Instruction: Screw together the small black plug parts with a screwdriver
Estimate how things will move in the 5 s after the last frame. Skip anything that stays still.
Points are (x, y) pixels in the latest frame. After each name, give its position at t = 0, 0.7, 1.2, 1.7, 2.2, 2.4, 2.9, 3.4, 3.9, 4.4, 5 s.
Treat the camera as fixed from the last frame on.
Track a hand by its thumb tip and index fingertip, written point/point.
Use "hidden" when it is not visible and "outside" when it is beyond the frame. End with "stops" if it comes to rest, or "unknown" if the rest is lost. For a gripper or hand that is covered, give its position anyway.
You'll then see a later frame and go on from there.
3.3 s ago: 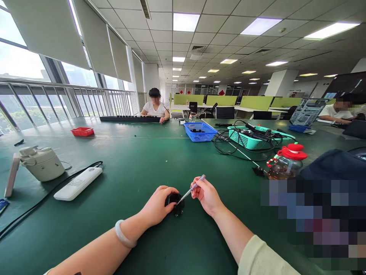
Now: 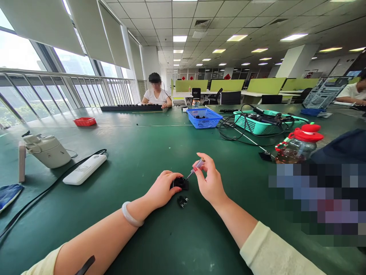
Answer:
slim silver screwdriver: (196, 168) (189, 172) (196, 170) (201, 164) (206, 161) (206, 161) (202, 162) (200, 164) stops
black plug housing: (180, 183) (181, 184) (180, 183) (179, 182) (176, 185) (174, 184) (97, 187) (68, 192) (73, 187) (70, 186) (75, 186)
small black plug insert with metal contacts: (182, 202) (182, 202) (182, 202) (182, 202) (175, 198) (148, 198) (98, 199) (58, 200) (59, 191) (60, 182) hidden
left hand: (188, 186)/(191, 175) (188, 186)/(192, 176) (185, 177)/(191, 168) (186, 182)/(185, 170) (190, 188)/(191, 181) (188, 186)/(189, 179) (114, 184)/(113, 179) (84, 188)/(82, 179) (68, 180)/(72, 170) (83, 175)/(88, 170) (91, 178)/(92, 175)
right hand: (205, 165)/(205, 153) (198, 172)/(194, 161) (206, 170)/(210, 159) (213, 162)/(218, 151) (219, 155)/(227, 146) (219, 155)/(226, 146) (216, 155)/(222, 147) (215, 156)/(219, 147) stops

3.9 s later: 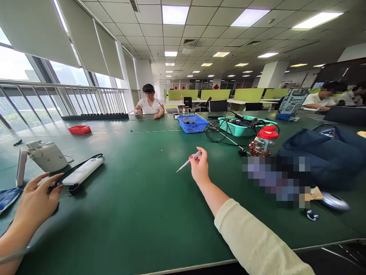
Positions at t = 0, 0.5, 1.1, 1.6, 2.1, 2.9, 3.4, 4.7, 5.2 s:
small black plug insert with metal contacts: (64, 190) (65, 182) hidden hidden hidden hidden hidden hidden (66, 185)
left hand: (71, 180)/(74, 172) (84, 176)/(87, 173) (90, 180)/(90, 178) (89, 181)/(89, 180) (85, 180)/(89, 179) (86, 183)/(90, 180) (86, 183)/(89, 180) (86, 182)/(86, 181) (82, 182)/(83, 180)

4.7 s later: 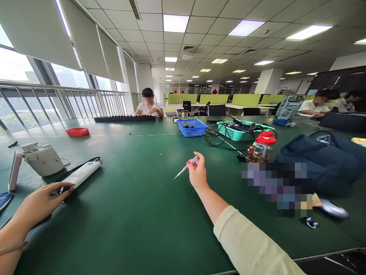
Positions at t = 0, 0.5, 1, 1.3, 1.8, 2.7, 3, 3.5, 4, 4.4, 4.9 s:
left hand: (82, 186)/(82, 185) (78, 186)/(79, 184) (78, 185)/(80, 178) (80, 185)/(80, 179) (78, 188)/(78, 183) (75, 193)/(87, 184) (77, 192)/(87, 183) (73, 190)/(86, 184) (71, 189)/(84, 184) (75, 189)/(86, 183) (76, 188)/(86, 183)

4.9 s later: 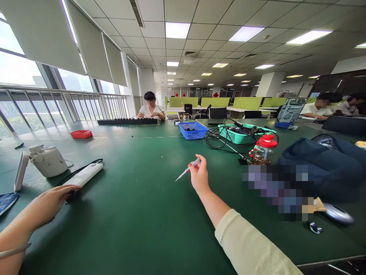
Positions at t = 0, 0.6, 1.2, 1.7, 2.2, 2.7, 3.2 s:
left hand: (80, 189)/(89, 184) (78, 185)/(80, 179) (87, 186)/(83, 187) (86, 188)/(82, 187) (82, 185)/(84, 185) (80, 188)/(84, 182) (80, 192)/(90, 186)

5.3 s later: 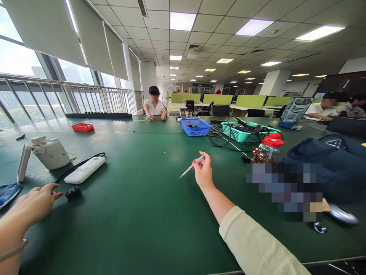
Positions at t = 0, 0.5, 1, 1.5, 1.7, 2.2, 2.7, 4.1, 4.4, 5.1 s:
slim silver screwdriver: (192, 167) (192, 167) (191, 167) (191, 167) (191, 168) (193, 172) (192, 169) (178, 161) (177, 150) (190, 154)
black plug housing: (73, 193) (75, 190) (77, 188) (79, 186) (114, 181) (176, 176) (174, 178) stops
right hand: (202, 159)/(206, 152) (202, 159)/(207, 151) (203, 159)/(207, 151) (202, 159)/(207, 151) (201, 158)/(206, 152) (199, 157)/(203, 164) (198, 156)/(197, 168) (184, 152)/(185, 159) (181, 148)/(183, 157) (194, 138)/(200, 150)

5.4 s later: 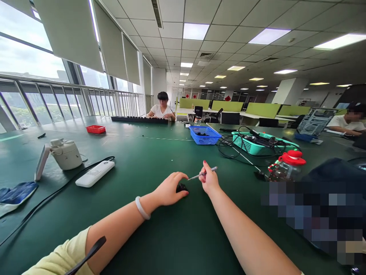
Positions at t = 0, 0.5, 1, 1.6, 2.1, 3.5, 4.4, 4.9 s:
left hand: (195, 191)/(197, 178) (190, 191)/(197, 185) stops
right hand: (213, 158)/(213, 171) (208, 163)/(208, 177) (209, 161)/(209, 175) stops

